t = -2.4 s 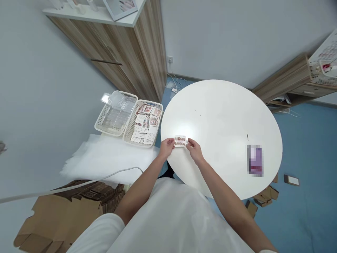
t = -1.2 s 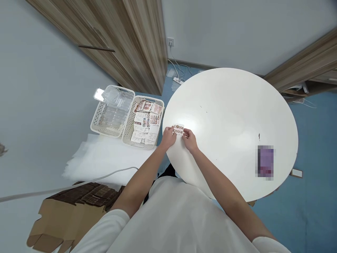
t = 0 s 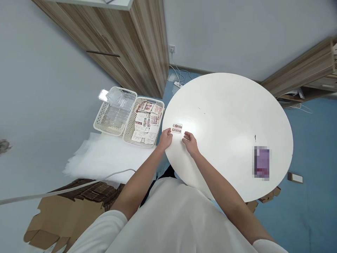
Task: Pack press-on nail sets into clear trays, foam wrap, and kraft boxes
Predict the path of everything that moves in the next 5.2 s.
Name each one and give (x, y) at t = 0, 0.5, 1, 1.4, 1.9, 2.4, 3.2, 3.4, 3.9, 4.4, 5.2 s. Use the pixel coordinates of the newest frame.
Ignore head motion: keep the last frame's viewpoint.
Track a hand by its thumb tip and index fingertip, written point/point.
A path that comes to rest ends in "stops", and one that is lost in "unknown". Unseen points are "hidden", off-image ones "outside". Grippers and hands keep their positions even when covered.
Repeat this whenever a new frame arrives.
clear hinged plastic tray: hidden hidden hidden hidden hidden (110, 125) (166, 149) (198, 161) (238, 174) (236, 180) (234, 187)
left hand: (171, 135)/(171, 129) (159, 147)/(157, 143) (124, 147)/(121, 142) (106, 131)/(106, 128) (104, 126)/(109, 122) (107, 127)/(105, 121) (160, 153)/(162, 145) (193, 166)/(193, 159) (232, 176)/(225, 165) (232, 182)/(226, 176) (232, 203)/(234, 177)
right hand: (184, 140)/(185, 133) (184, 150)/(182, 147) (150, 149)/(149, 146) (121, 133)/(117, 128) (116, 128)/(114, 124) (115, 126)/(115, 124) (175, 146)/(174, 142) (214, 158)/(206, 156) (248, 181)/(243, 166) (241, 192)/(240, 182) (239, 200)/(239, 190)

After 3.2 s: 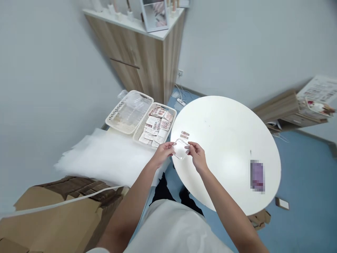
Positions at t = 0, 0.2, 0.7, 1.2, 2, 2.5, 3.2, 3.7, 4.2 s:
clear hinged plastic tray: (181, 148) (210, 162) (243, 179) (243, 184) (242, 191) (242, 192) (238, 192) (246, 198) (247, 199)
left hand: (176, 151)/(177, 144) (205, 166)/(204, 160) (237, 180)/(230, 170) (238, 184)/(232, 180) (240, 205)/(240, 180) (240, 205)/(239, 182) (236, 205)/(233, 179) (246, 211)/(239, 185) (247, 214)/(241, 186)
right hand: (191, 145)/(187, 143) (224, 160)/(215, 159) (252, 185)/(245, 173) (246, 195)/(245, 187) (245, 204)/(245, 193) (243, 204)/(244, 194) (238, 203)/(239, 192) (245, 208)/(247, 197) (247, 209)/(246, 196)

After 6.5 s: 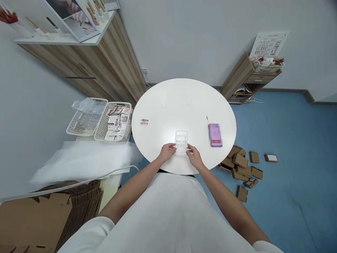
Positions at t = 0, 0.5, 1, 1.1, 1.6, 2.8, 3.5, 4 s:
press-on nail card: (144, 122) (144, 122) (144, 122) (144, 122) (144, 122) (143, 122) (144, 125) (150, 130)
left hand: (176, 148)/(176, 146) (175, 144)/(175, 142) (175, 146)/(175, 142) (174, 146)/(174, 141) (174, 147)/(175, 144) (139, 124)/(140, 121) (140, 127)/(142, 124) (145, 133)/(148, 130)
right hand: (187, 151)/(187, 144) (186, 147)/(184, 145) (188, 149)/(187, 142) (188, 149)/(188, 142) (188, 151)/(188, 145) (147, 126)/(149, 121) (148, 126)/(148, 123) (154, 130)/(156, 130)

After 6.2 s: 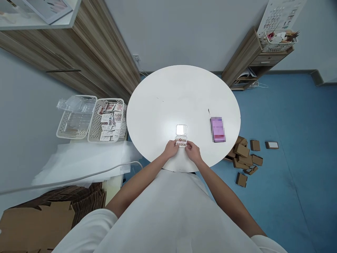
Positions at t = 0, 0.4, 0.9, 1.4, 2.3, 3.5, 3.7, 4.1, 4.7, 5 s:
clear hinged plastic tray: (181, 136) (181, 136) (181, 136) (181, 136) (182, 141) (186, 142) (185, 143) stops
right hand: (187, 148)/(186, 142) (187, 148)/(186, 142) (187, 149)/(186, 142) (188, 141)/(187, 136) (189, 146)/(190, 140) (195, 138)/(193, 135) (195, 141)/(193, 138) (193, 143)/(191, 139) (190, 148)/(191, 143) (191, 147)/(193, 142)

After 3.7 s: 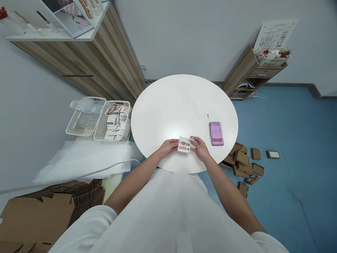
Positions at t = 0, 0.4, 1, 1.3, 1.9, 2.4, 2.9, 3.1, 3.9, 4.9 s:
press-on nail card: (184, 146) (184, 145) (183, 146) (184, 145) (183, 145) (180, 144) (164, 141) (157, 137) (149, 130) (149, 129)
clear hinged plastic tray: (184, 144) (184, 145) (183, 146) (184, 145) (183, 144) (180, 144) (164, 140) (157, 137) (149, 130) (149, 129)
left hand: (179, 144)/(181, 142) (177, 141)/(180, 141) (178, 147)/(177, 142) (179, 149)/(178, 143) (177, 149)/(175, 142) (174, 148)/(174, 143) (159, 145)/(159, 140) (152, 141)/(152, 136) (144, 133)/(144, 130) (140, 141)/(138, 136)
right hand: (193, 141)/(192, 139) (192, 144)/(190, 140) (189, 148)/(190, 144) (190, 147)/(191, 143) (189, 147)/(191, 143) (186, 146)/(187, 144) (170, 144)/(170, 140) (162, 141)/(163, 136) (152, 134)/(153, 128) (156, 141)/(158, 135)

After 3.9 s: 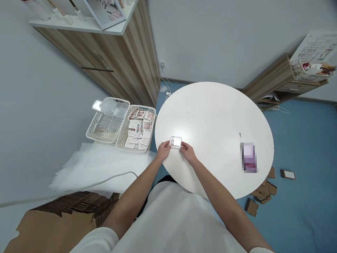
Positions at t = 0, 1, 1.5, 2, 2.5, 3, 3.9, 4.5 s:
white foam wrap sheet: hidden hidden hidden (126, 161) (126, 161) (125, 164) (124, 162) (152, 160)
left hand: (170, 146)/(169, 141) (166, 155)/(163, 149) (151, 186)/(148, 181) (127, 178)/(125, 175) (119, 166)/(120, 164) (116, 170)/(116, 172) (121, 177)/(118, 177) (149, 171)/(151, 171)
right hand: (181, 149)/(180, 142) (187, 160)/(188, 152) (175, 178)/(172, 174) (139, 175)/(137, 169) (129, 159)/(131, 154) (123, 174)/(126, 168) (127, 171)/(132, 165) (149, 181)/(153, 170)

